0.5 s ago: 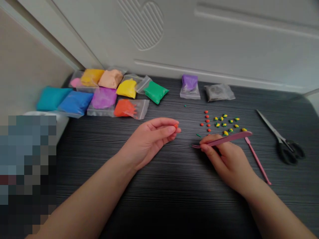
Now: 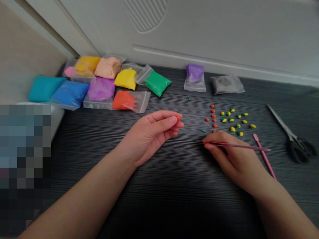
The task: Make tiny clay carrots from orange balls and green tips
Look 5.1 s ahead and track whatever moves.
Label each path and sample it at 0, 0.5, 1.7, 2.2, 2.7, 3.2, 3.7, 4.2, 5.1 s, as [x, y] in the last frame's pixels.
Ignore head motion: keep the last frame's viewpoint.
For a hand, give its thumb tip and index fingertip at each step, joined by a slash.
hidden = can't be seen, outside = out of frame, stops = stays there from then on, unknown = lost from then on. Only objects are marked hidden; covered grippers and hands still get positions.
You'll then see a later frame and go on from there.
pink tweezers: [233, 145] [232, 153] [231, 141] [235, 142] [230, 146] [233, 156] [243, 146] [231, 141] [236, 132]
right hand: [208, 148]/[203, 145] [205, 152]/[200, 147] [203, 147]/[202, 145] [204, 147]/[202, 145] [202, 150]/[200, 148] [205, 156]/[200, 152] [210, 153]/[206, 149] [205, 153]/[203, 151] [210, 138]/[217, 139]

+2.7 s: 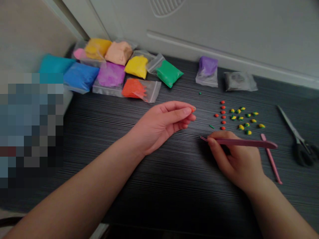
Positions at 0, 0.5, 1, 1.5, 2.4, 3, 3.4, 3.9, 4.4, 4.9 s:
pink tweezers: [240, 142] [243, 152] [255, 143] [242, 137] [249, 129] [268, 136] [258, 130] [246, 128] [240, 128] [237, 127]
right hand: [210, 145]/[208, 142] [214, 150]/[208, 146] [219, 147]/[215, 143] [213, 147]/[211, 146] [221, 133]/[226, 134] [233, 130]/[228, 133] [237, 126]/[220, 128] [217, 132]/[216, 133] stops

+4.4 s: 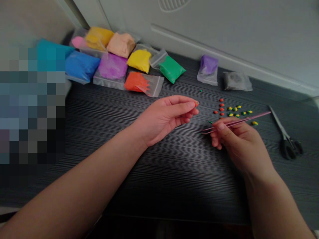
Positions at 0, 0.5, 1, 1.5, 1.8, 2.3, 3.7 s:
pink tweezers: [237, 122] [234, 121] [234, 122] [234, 122] [233, 121] [233, 121] outside
orange clay carrot: [196, 104] [197, 104] [196, 104] [196, 104] [196, 104] [196, 104] [213, 101]
left hand: [196, 105]/[199, 105] [195, 106]/[199, 105] [194, 106]/[198, 105] [195, 106]/[198, 106] [195, 106]/[198, 105] [195, 106]/[198, 106] [210, 102]/[214, 99]
right hand: [218, 125]/[214, 127] [217, 126]/[214, 129] [216, 125]/[214, 128] [214, 125]/[212, 128] [214, 126]/[213, 129] [214, 126]/[211, 129] [313, 128]/[312, 126]

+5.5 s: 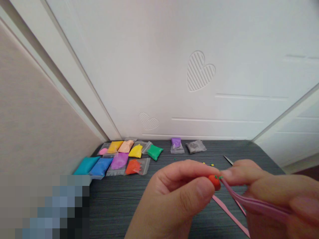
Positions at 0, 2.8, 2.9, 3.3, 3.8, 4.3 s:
pink tweezers: hidden hidden [269, 178] [278, 178] [272, 178] hidden
orange clay carrot: [214, 182] [201, 166] [202, 168] [201, 170] [203, 174] [179, 159]
tiny green clay tip: [219, 177] [207, 166] [208, 167] [204, 167] [207, 174] hidden
left hand: [213, 184]/[215, 172] [197, 162]/[207, 166] [197, 163]/[207, 167] [199, 169]/[205, 162] [204, 178]/[204, 166] [174, 160]/[174, 152]

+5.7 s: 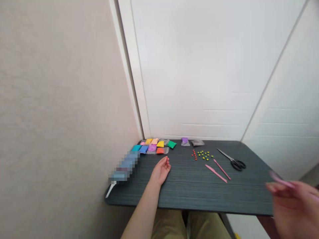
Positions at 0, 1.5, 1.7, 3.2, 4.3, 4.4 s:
pink tweezers: [293, 187] [212, 177] [213, 177] hidden [204, 122] [203, 122]
orange clay carrot: [167, 157] [167, 158] [169, 158] [179, 124] [182, 124] [183, 124]
left hand: [165, 160]/[165, 158] [166, 161]/[166, 157] [167, 161]/[167, 157] [177, 126]/[177, 123] [182, 125]/[181, 122] [182, 125]/[182, 122]
right hand: [296, 191]/[291, 188] [205, 175]/[203, 178] [206, 174]/[203, 177] unknown

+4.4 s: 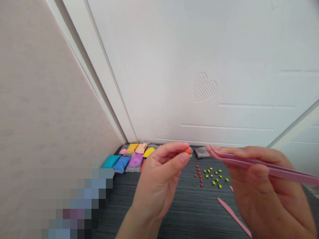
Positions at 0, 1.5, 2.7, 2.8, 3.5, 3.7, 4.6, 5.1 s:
pink tweezers: [265, 169] [283, 186] hidden hidden hidden hidden hidden hidden
orange clay carrot: [188, 151] [203, 167] [204, 170] [207, 170] [214, 178] [216, 180] [218, 182] [209, 177]
tiny green clay tip: [191, 150] [205, 163] [207, 167] [210, 167] [219, 175] [221, 177] [226, 180] [213, 172]
left hand: [187, 155]/[186, 145] [199, 175]/[198, 164] [205, 173]/[204, 166] [208, 175]/[207, 167] [213, 179]/[219, 174] [213, 182]/[222, 177] [213, 181]/[226, 177] [210, 176]/[212, 171]
right hand: [255, 169]/[238, 155] [282, 192]/[270, 174] unknown

